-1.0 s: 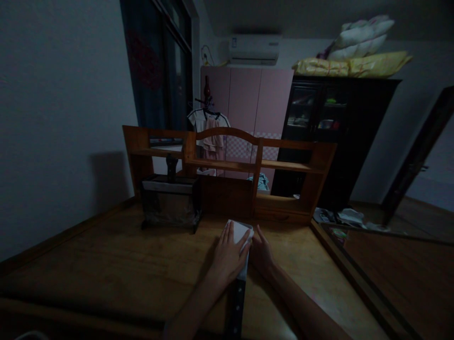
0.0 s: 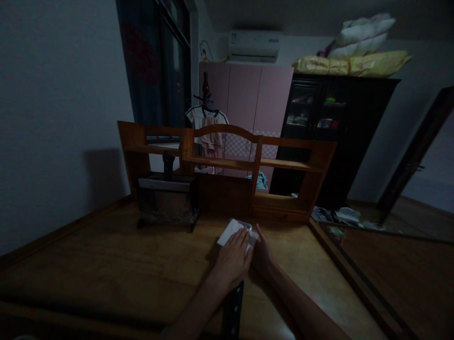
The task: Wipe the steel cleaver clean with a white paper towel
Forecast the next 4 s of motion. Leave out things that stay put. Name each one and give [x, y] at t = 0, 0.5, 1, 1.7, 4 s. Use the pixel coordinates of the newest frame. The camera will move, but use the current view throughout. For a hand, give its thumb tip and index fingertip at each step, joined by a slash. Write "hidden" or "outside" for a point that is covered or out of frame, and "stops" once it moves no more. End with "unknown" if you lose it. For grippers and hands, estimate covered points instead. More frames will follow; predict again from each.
white paper towel: [237, 235] [241, 241] [245, 244] [244, 244] [227, 257]
left hand: [252, 249]/[252, 234] [254, 254]/[257, 232] [251, 249]/[252, 232] [249, 249]/[250, 231] [249, 275]/[242, 248]

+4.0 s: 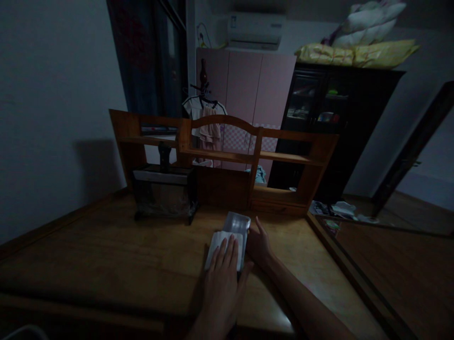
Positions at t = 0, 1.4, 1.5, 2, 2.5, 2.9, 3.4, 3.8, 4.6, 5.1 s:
white paper towel: [225, 249] [228, 261] [228, 262] [224, 260] [224, 255] [218, 255] [227, 254] [229, 256] [233, 252] [230, 250]
left hand: [247, 266]/[240, 241] [250, 291]/[248, 260] [250, 287]/[249, 261] [232, 267]/[241, 262] [231, 266]/[238, 272] [227, 260]/[232, 246] [244, 271]/[242, 244] [248, 279]/[245, 247] [249, 270]/[249, 256] [243, 268]/[245, 245]

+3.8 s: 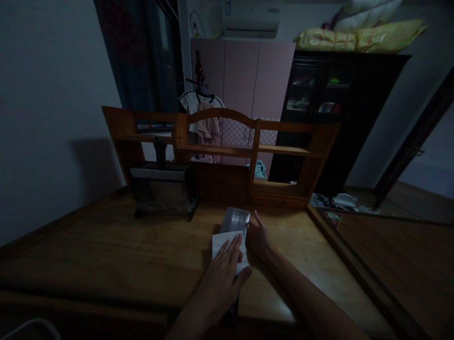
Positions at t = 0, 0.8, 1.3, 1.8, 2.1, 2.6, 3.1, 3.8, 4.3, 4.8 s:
white paper towel: [229, 249] [232, 245] [230, 244] [226, 244] [224, 246] [223, 241] [228, 238] [237, 262] [232, 268] [223, 259]
left hand: [248, 271]/[245, 240] [249, 263]/[249, 249] [244, 260]/[244, 239] [233, 261]/[236, 238] [229, 260]/[233, 238] [230, 254]/[232, 232] [242, 258]/[239, 231] [247, 269]/[253, 256] [230, 258]/[244, 254] [224, 289]/[234, 260]

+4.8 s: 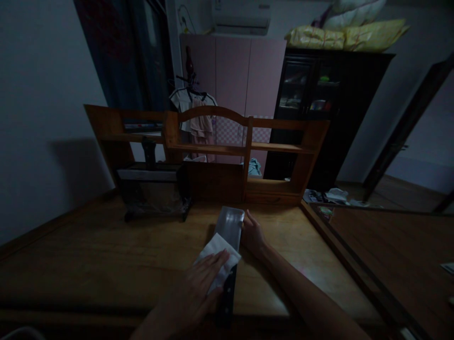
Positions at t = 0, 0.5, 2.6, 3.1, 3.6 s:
white paper towel: [218, 259] [213, 251] [223, 239] stops
left hand: [219, 288]/[228, 258] [216, 274]/[221, 247] unknown

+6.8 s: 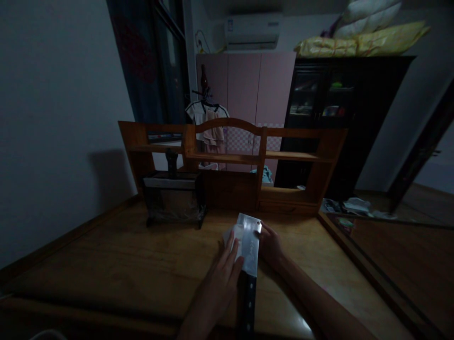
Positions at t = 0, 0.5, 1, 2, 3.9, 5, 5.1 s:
white paper towel: [233, 241] [236, 238] [238, 237] [236, 238] [247, 252] [246, 249] [243, 247]
left hand: [241, 260]/[241, 239] [245, 254]/[245, 235] [245, 252]/[244, 234] [246, 259]/[244, 237] [257, 277]/[255, 247] [258, 269]/[258, 242] [255, 263]/[254, 238]

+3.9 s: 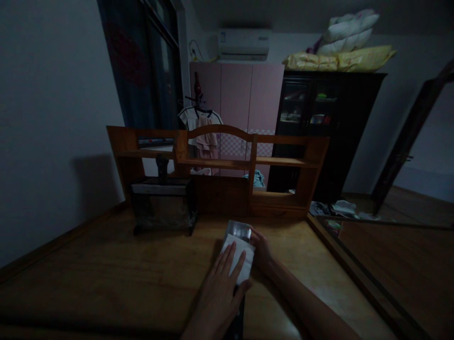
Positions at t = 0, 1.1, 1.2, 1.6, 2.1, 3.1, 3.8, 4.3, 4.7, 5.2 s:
white paper towel: [238, 258] [237, 254] [234, 253] [231, 248] [227, 249] [229, 248] [230, 238] [240, 237] [235, 234] [238, 249]
left hand: [247, 283]/[246, 252] [248, 274]/[248, 247] [245, 269]/[245, 243] [233, 254]/[230, 235] [220, 240]/[229, 232] [239, 259]/[240, 238] [242, 249]/[241, 230] [250, 246]/[251, 228] [246, 241]/[245, 224] [245, 263]/[250, 244]

